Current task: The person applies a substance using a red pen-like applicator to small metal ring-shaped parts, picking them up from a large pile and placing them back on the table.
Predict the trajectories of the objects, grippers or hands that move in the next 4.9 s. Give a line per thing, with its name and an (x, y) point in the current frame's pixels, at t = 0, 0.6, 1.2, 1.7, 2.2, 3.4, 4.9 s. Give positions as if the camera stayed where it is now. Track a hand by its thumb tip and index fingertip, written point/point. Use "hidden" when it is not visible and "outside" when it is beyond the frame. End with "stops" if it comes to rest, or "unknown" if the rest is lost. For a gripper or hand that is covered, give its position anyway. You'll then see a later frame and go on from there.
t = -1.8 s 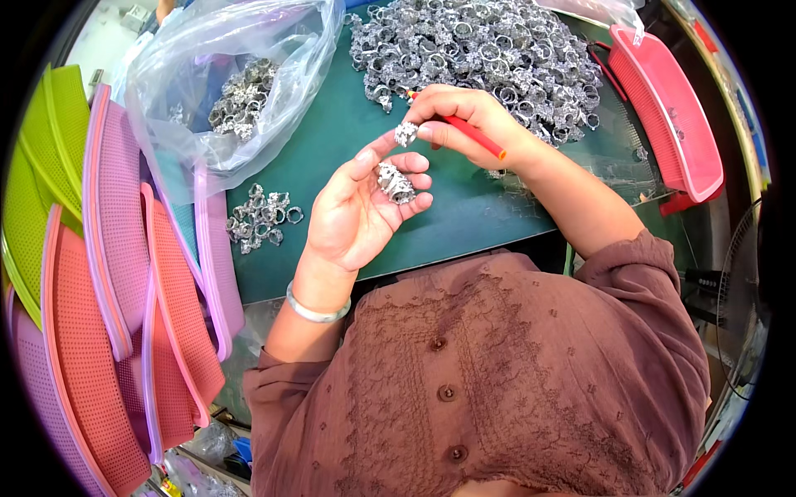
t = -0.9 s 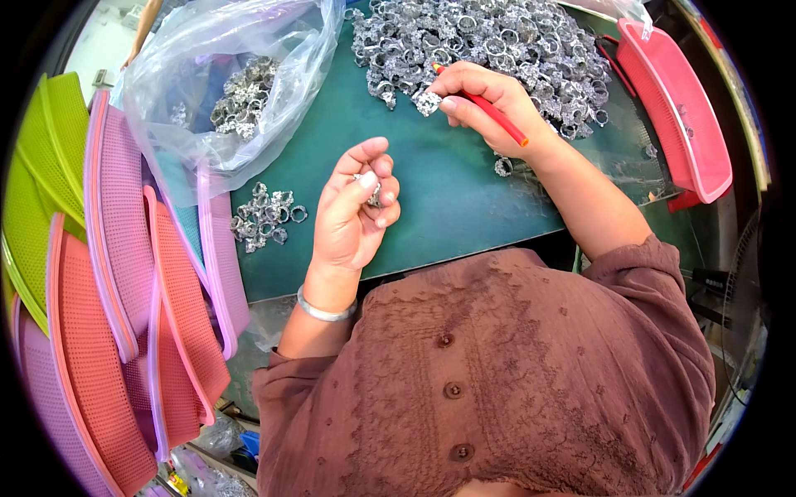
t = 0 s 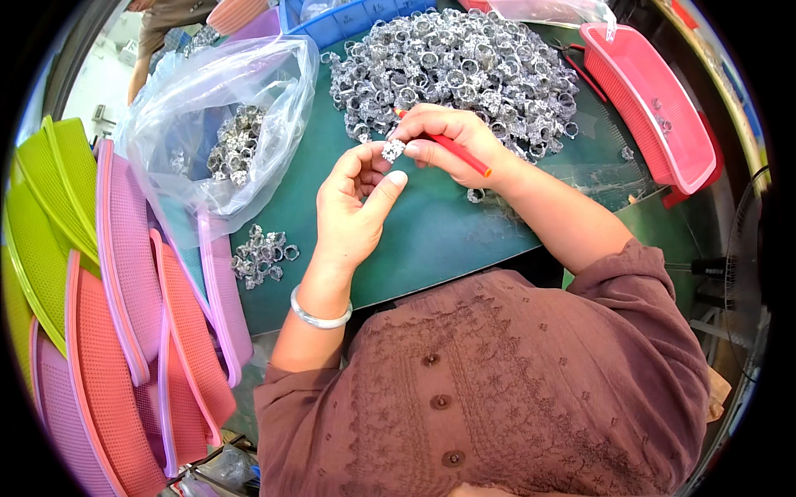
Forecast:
red pencil-like applicator: (448, 143) (441, 162) (440, 166) (465, 136) (476, 151) (476, 161) (456, 208)
ornate silver ring: (393, 150) (392, 171) (391, 174) (382, 180) (391, 191) (396, 192) (402, 185)
left hand: (401, 175)/(390, 149) (397, 181)/(389, 172) (395, 186)/(393, 172) (375, 186)/(383, 183) (384, 196)/(390, 199) (392, 197)/(398, 198) (389, 186)/(402, 167)
right hand: (409, 150)/(398, 145) (407, 168)/(393, 160) (408, 171)/(391, 163) (417, 127)/(398, 129) (440, 175)/(439, 161) (423, 187)/(429, 181) (414, 198)/(407, 181)

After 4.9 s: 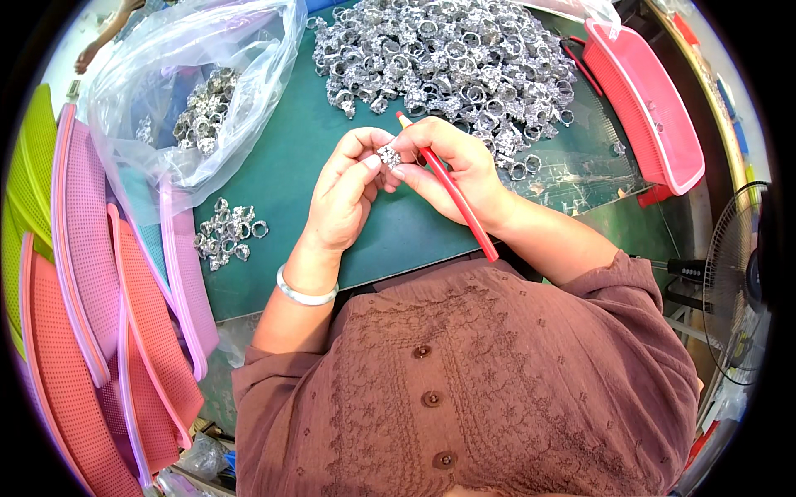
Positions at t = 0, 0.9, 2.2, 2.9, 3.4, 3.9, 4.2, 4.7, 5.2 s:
left hand: (374, 157)/(389, 137) (381, 163)/(390, 137) (387, 162)/(391, 136) stops
right hand: (402, 171)/(397, 152) (406, 166)/(404, 147) (408, 163)/(404, 142) (412, 160)/(407, 137) (412, 159)/(407, 137) (412, 160)/(407, 138) (412, 159)/(407, 137) (408, 167)/(405, 140) (406, 175)/(399, 144)

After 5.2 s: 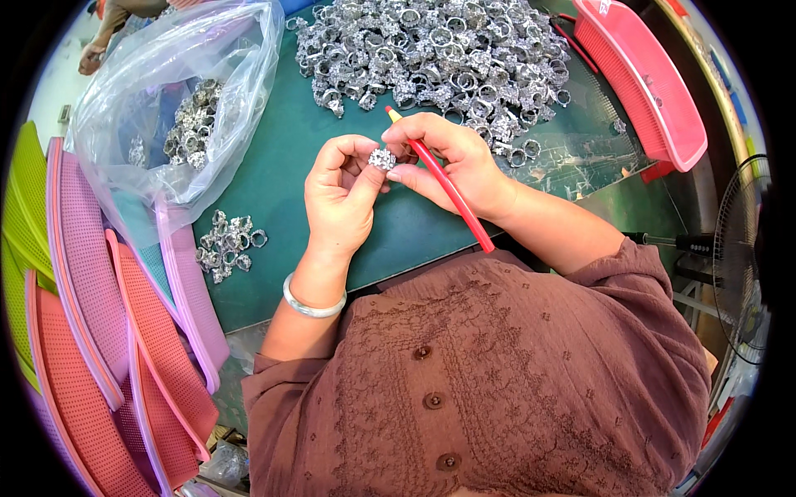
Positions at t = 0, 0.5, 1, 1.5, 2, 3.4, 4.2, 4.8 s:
left hand: (383, 161)/(374, 145) (386, 165)/(381, 152) (386, 167)/(381, 155) (387, 166)/(383, 155) (387, 168)/(380, 157) (391, 170)/(378, 140) stops
right hand: (400, 172)/(390, 141) (406, 159)/(398, 132) stops

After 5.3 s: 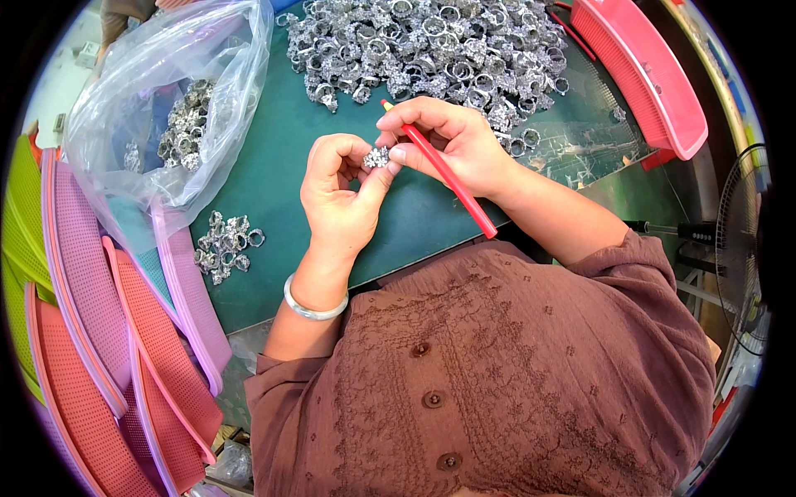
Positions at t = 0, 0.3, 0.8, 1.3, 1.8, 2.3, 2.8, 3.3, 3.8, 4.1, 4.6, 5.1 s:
red pencil-like applicator: (443, 166) (465, 142) (468, 113) (467, 121) (469, 123) (470, 115) (469, 118) (468, 117) (469, 116) (469, 116) (475, 103) (469, 117)
right hand: (398, 154)/(384, 129) (402, 134)/(384, 112) (412, 134)/(397, 131) (405, 143)/(394, 138) stops

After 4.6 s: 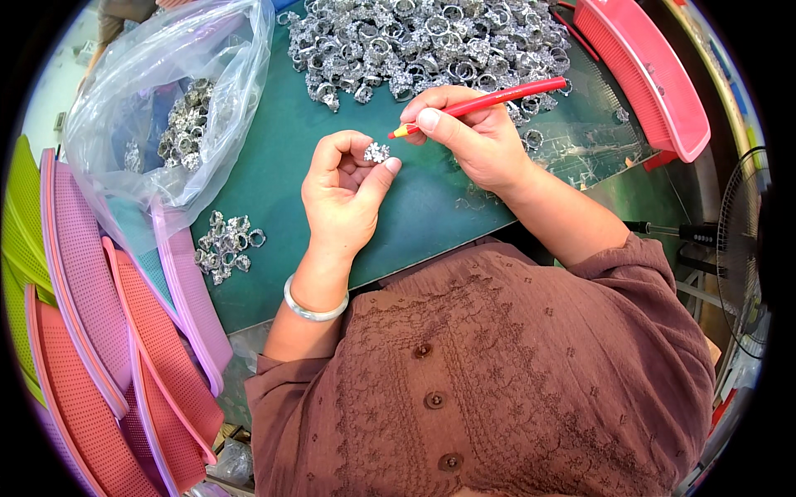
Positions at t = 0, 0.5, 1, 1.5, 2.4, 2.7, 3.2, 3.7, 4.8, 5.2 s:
red pencil-like applicator: (478, 104) (472, 119) (472, 116) (470, 118) (483, 111) (476, 127) (469, 136) (470, 138) (477, 119) (476, 113)
left hand: (395, 165)/(371, 145) (394, 165)/(372, 143) (395, 165)/(373, 144) (394, 163)/(376, 141) (391, 161)/(371, 139) (389, 161)/(369, 136) (393, 166)/(370, 135) (391, 167)/(371, 140) (374, 157)/(379, 124) (375, 158)/(380, 125)
right hand: (422, 120)/(410, 121) (409, 144)/(398, 139) (410, 141)/(399, 140) (409, 144)/(398, 143) (424, 111)/(404, 99) (413, 123)/(396, 106) (408, 147)/(388, 119) (408, 149)/(388, 125) (415, 131)/(395, 118) (415, 131)/(397, 125)

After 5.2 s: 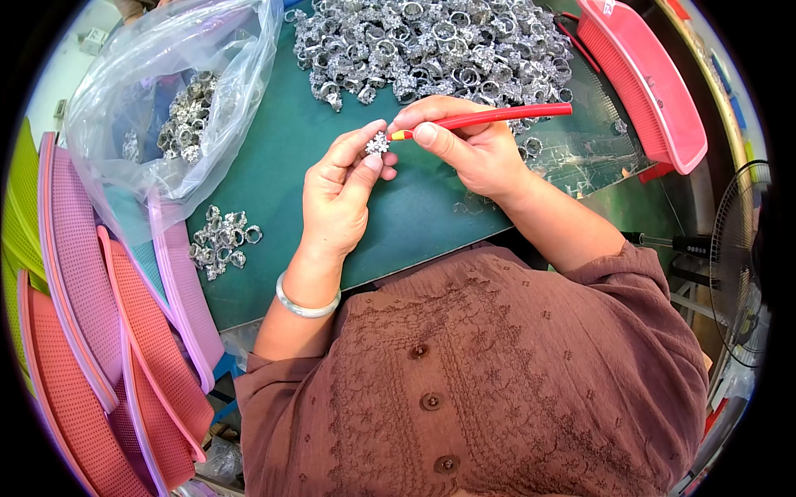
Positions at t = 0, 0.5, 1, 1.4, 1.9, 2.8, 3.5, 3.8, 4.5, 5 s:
red pencil-like applicator: (480, 118) (478, 126) (481, 118) (479, 120) (479, 129) (488, 117) (489, 116) (490, 116) (487, 128) (452, 170)
right hand: (419, 134)/(401, 127) (415, 144)/(397, 136) (419, 135)/(404, 132) (417, 140)/(401, 134) (414, 143)/(401, 138) (425, 127)/(411, 120) (426, 127)/(413, 119) (428, 126)/(414, 118) (429, 117)/(409, 100) (410, 153)/(401, 131)

